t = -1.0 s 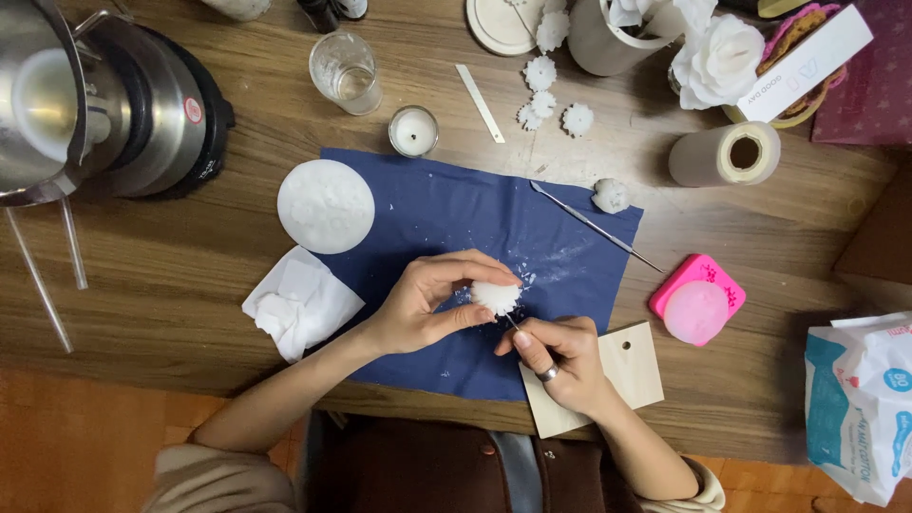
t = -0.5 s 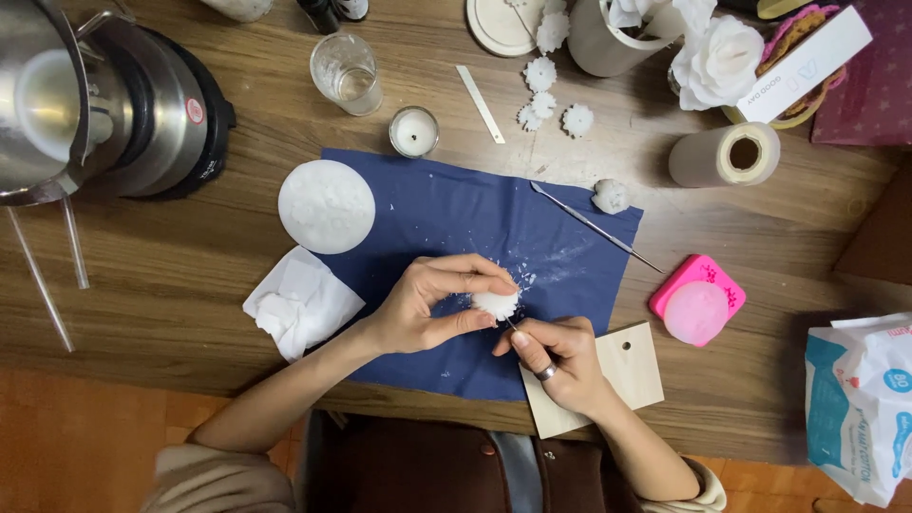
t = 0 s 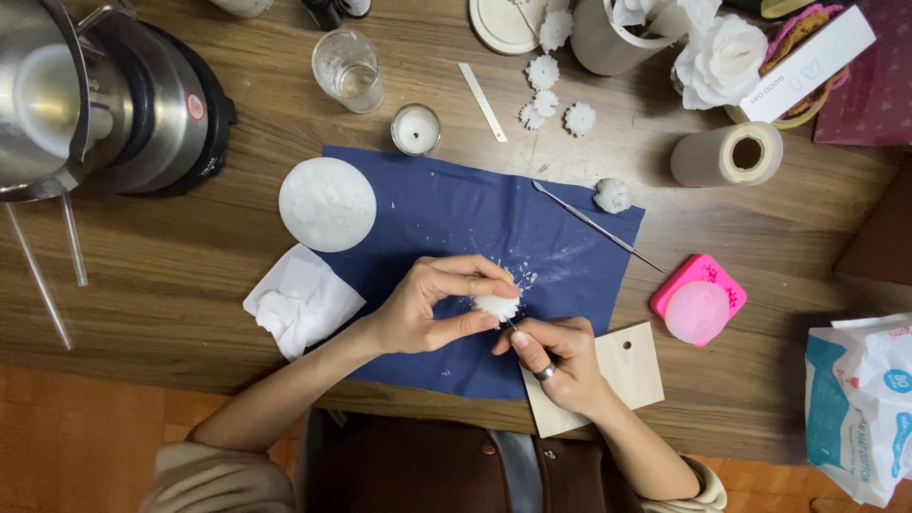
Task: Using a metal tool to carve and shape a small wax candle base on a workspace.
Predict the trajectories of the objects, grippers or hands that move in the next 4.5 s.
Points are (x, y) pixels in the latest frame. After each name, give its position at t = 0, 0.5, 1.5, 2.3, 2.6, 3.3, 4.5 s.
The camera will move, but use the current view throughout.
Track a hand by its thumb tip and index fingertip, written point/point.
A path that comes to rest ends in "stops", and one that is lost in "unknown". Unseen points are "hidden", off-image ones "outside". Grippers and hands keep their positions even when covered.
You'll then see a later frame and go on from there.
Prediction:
left hand: (498, 319)/(516, 295) (499, 321)/(515, 298) (494, 309)/(504, 287) (498, 326)/(511, 305) (508, 334)/(520, 311) (490, 302)/(514, 280) (492, 309)/(512, 285)

